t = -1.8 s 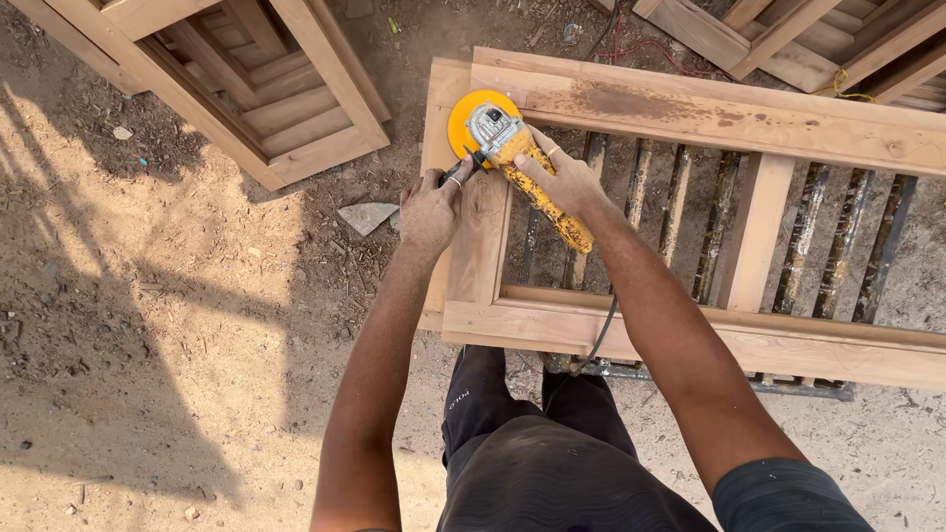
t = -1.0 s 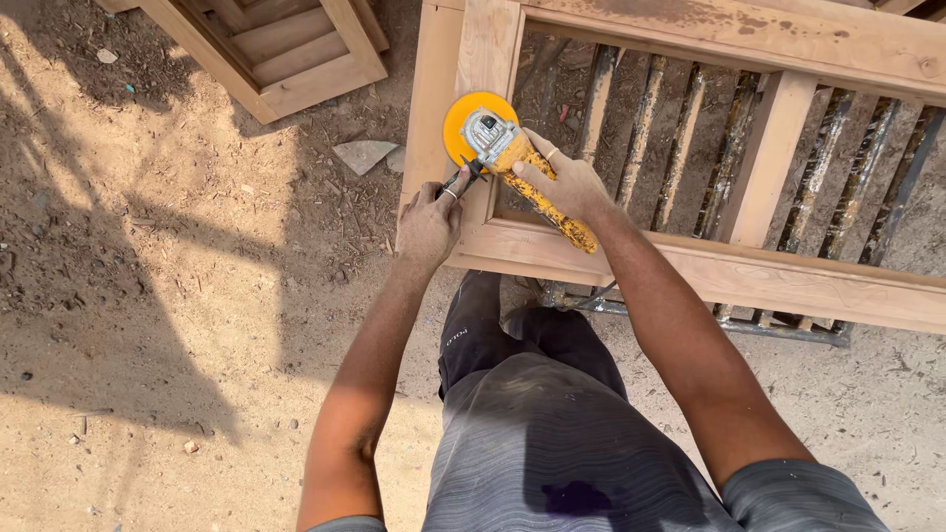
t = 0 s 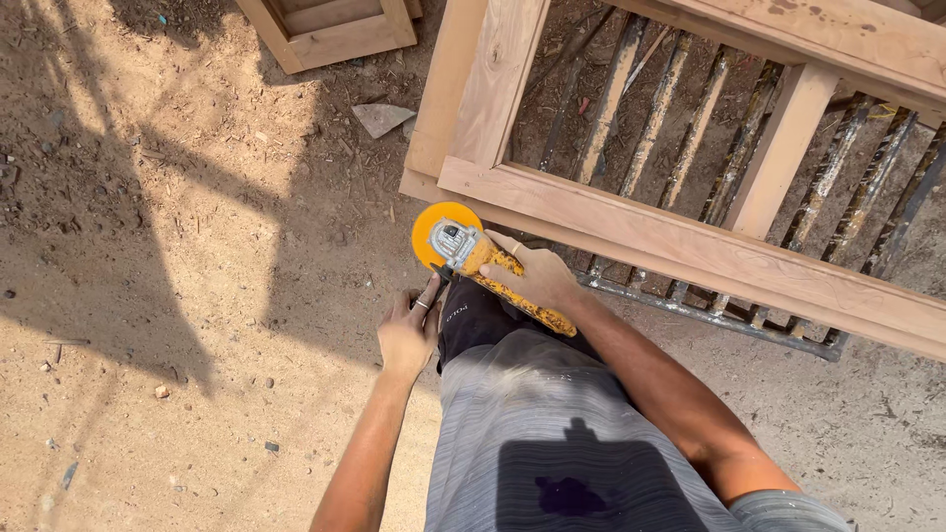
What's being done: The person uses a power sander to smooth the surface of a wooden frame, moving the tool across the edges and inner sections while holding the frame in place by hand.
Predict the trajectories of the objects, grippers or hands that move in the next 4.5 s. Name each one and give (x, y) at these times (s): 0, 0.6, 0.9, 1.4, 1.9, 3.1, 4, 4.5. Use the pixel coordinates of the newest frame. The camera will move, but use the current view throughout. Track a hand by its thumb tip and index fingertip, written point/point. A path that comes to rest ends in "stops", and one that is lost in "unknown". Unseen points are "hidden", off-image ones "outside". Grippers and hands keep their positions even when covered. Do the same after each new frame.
yellow angle grinder with sanding disc: (480, 259) (512, 195) (523, 111) outside outside outside (547, 27) outside
left hand: (437, 306)/(438, 276) (457, 235)/(469, 201) (460, 146)/(476, 110) outside (640, 10)/outside outside (472, 71)/(500, 33) outside
right hand: (486, 272)/(494, 228) (515, 210)/(533, 168) (524, 118)/(547, 86) outside outside outside (549, 30)/(570, 9) outside

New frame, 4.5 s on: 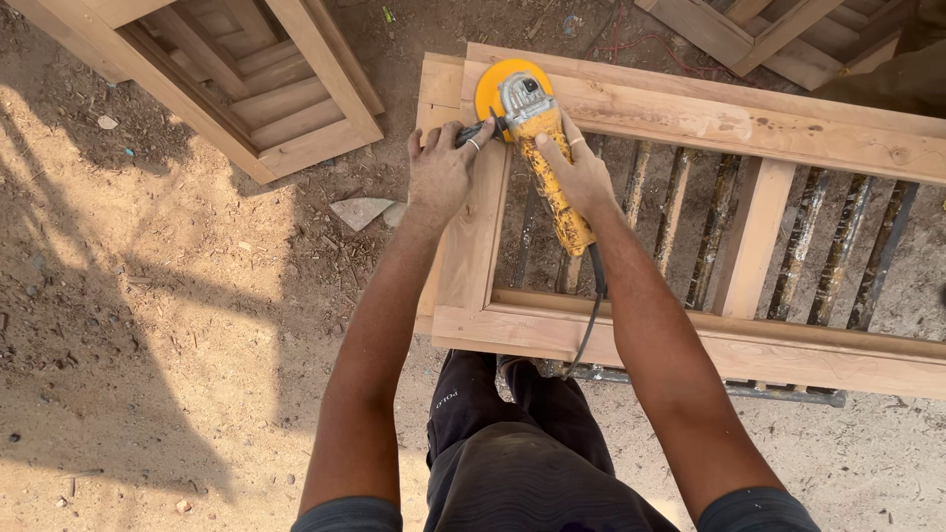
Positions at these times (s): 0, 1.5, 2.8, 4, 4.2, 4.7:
yellow angle grinder with sanding disc: (540, 134) (483, 281) (497, 403) (548, 172) (526, 224) (503, 314)
left hand: (466, 155)/(490, 123) (425, 319)/(435, 285) (446, 431)/(453, 412) (479, 200)/(494, 167) (461, 257)/(475, 226) (448, 348)/(454, 317)
right hand: (540, 138)/(568, 111) (486, 299)/(502, 251) (503, 427)/(514, 371) (554, 182)/(576, 144) (530, 239)/(549, 195) (509, 337)/(522, 283)

